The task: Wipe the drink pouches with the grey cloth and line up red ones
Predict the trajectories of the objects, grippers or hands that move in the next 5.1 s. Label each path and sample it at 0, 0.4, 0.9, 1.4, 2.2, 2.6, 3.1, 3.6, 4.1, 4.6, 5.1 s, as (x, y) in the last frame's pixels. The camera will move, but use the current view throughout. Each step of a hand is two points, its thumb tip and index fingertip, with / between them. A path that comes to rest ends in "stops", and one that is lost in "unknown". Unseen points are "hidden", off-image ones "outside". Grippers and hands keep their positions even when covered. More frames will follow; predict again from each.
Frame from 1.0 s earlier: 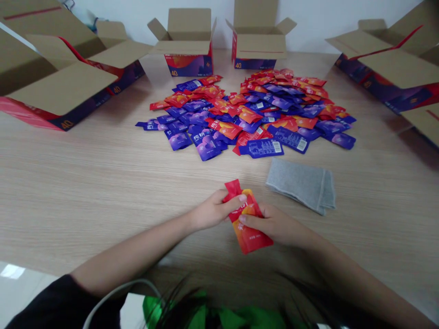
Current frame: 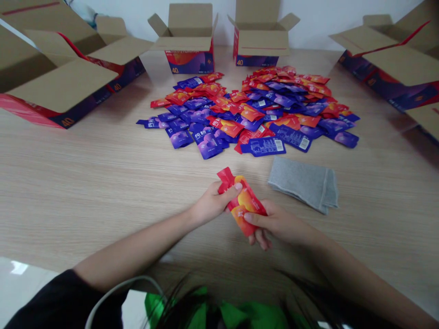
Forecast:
red drink pouch: (242, 203) (244, 196) (256, 179) (243, 203) (257, 223) (258, 228) (257, 227) (246, 204) (250, 189) (253, 199) (247, 186)
left hand: (242, 184)/(236, 202) (246, 194)/(237, 209) (244, 189)/(252, 189) (253, 208)/(251, 218) (259, 218)/(244, 237) (256, 211)/(244, 226) (251, 206)/(242, 222) (245, 192)/(239, 202) (229, 173)/(225, 184) (238, 204)/(253, 194) (239, 201)/(236, 180)
right hand: (243, 215)/(247, 231) (242, 207)/(240, 221) (255, 198)/(250, 185) (260, 191)/(257, 181) (256, 185)/(256, 205) (251, 195)/(254, 205) (250, 198)/(247, 199) (244, 203)/(236, 207) (254, 197)/(249, 194) (271, 212)/(248, 209) (286, 175)/(290, 154)

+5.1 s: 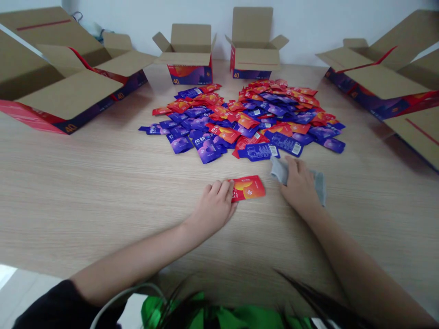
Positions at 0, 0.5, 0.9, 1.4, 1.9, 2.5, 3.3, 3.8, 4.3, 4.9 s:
red drink pouch: (244, 189) (229, 194) (232, 192) (220, 194) (221, 193) (231, 191) (221, 191) (235, 190) (231, 188) (232, 183)
grey cloth: (300, 181) (249, 191) (264, 193) (249, 194) (251, 193) (262, 191) (253, 191) (268, 184) (260, 191) (270, 179)
left hand: (237, 203)/(233, 184) (226, 221)/(229, 200) (225, 223)/(228, 200) (226, 224)/(229, 201) (228, 224)/(230, 200) (228, 224)/(231, 203) (228, 224)/(229, 202) (228, 223)/(231, 201) (225, 214)/(230, 197) (252, 217)/(256, 203)
right hand: (280, 178)/(283, 159) (245, 200)/(236, 177) (253, 206)/(240, 181) (245, 212)/(232, 186) (246, 210)/(234, 184) (255, 206)/(241, 181) (249, 208)/(231, 188) (257, 198)/(247, 178) (261, 196)/(248, 184) (280, 156)/(272, 155)

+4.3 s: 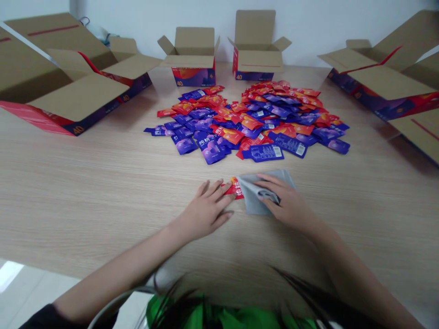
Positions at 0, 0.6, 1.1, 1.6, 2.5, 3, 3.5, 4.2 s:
red drink pouch: (237, 188) (260, 178) stops
grey cloth: (267, 192) (274, 179) (283, 206) (282, 208) (281, 217) (278, 222) (324, 185) (305, 246)
left hand: (231, 215)/(236, 197) (258, 217)/(262, 204) (296, 220)/(296, 208) (268, 183)/(275, 177) (282, 238)/(289, 212) (235, 211)/(238, 203) (253, 195)/(252, 204) (286, 191)/(290, 200)
right hand: (267, 197)/(254, 185) (286, 157)/(278, 156) (301, 174)/(271, 161) (314, 201)/(313, 161) (295, 194)/(291, 188) unknown

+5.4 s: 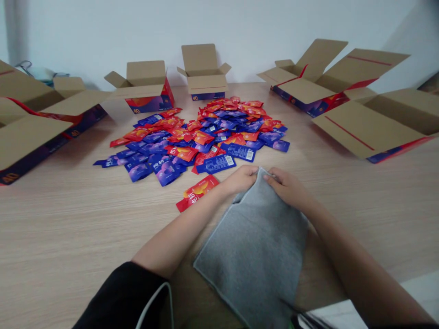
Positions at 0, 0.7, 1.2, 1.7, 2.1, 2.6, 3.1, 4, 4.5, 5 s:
grey cloth: (255, 245) (254, 245) (250, 239) (248, 214) (239, 206) (239, 199) (238, 201) (226, 232) (228, 225) (234, 222)
left hand: (266, 180)/(269, 185) (272, 179)/(266, 185) (258, 169)/(251, 177) (246, 158)/(244, 163) (239, 151)/(234, 158) (234, 150)/(231, 155) (225, 148)/(226, 154) (170, 236)/(168, 251) (173, 254)/(184, 237) (180, 250)/(174, 218)
right hand: (265, 177)/(268, 184) (266, 176)/(268, 183) (265, 186)/(266, 186) (285, 175)/(295, 178) (249, 206)/(242, 201) (218, 247)/(213, 235) (219, 245)/(206, 242) (270, 234)/(257, 234) (223, 233)/(218, 211) (209, 215)/(211, 192)

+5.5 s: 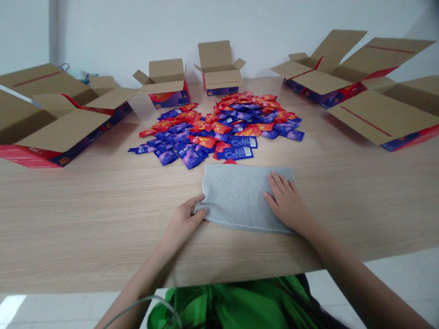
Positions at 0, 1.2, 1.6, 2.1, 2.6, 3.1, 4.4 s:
grey cloth: (248, 197) (282, 201) (283, 202) (284, 202) (281, 200) stops
left hand: (208, 209)/(206, 197) (259, 177)/(269, 174) (273, 172)/(273, 167) (270, 169)/(271, 170) (268, 167)/(269, 168) (268, 167)/(269, 168) (270, 193)/(268, 175)
right hand: (267, 194)/(267, 177) (290, 181)/(289, 173) (296, 194)/(300, 192) (307, 213)/(319, 225) (292, 225)/(287, 218) (297, 229)/(282, 218) (281, 187)/(273, 170)

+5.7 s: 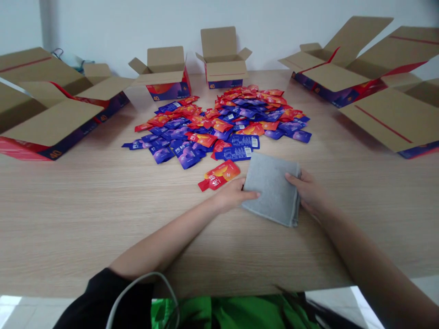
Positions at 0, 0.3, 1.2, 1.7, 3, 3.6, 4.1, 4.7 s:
red drink pouch: (220, 175) (220, 175) (220, 175) (220, 175) (232, 175) (228, 185) (226, 186) (226, 190)
grey cloth: (272, 188) (269, 191) (266, 202) (268, 196) (235, 182) (258, 181) (251, 183) (241, 184)
left hand: (262, 195)/(261, 189) (256, 188)/(258, 184) (248, 180)/(250, 179) (255, 182)/(253, 170) (215, 212)/(219, 193) (219, 216)/(220, 192) stops
right hand: (283, 174)/(281, 170) (278, 187)/(278, 168) (286, 196)/(281, 201) (262, 220)/(260, 180) (226, 191)/(219, 176) (243, 187)/(239, 167) (238, 191)/(232, 170) (232, 194)/(224, 174)

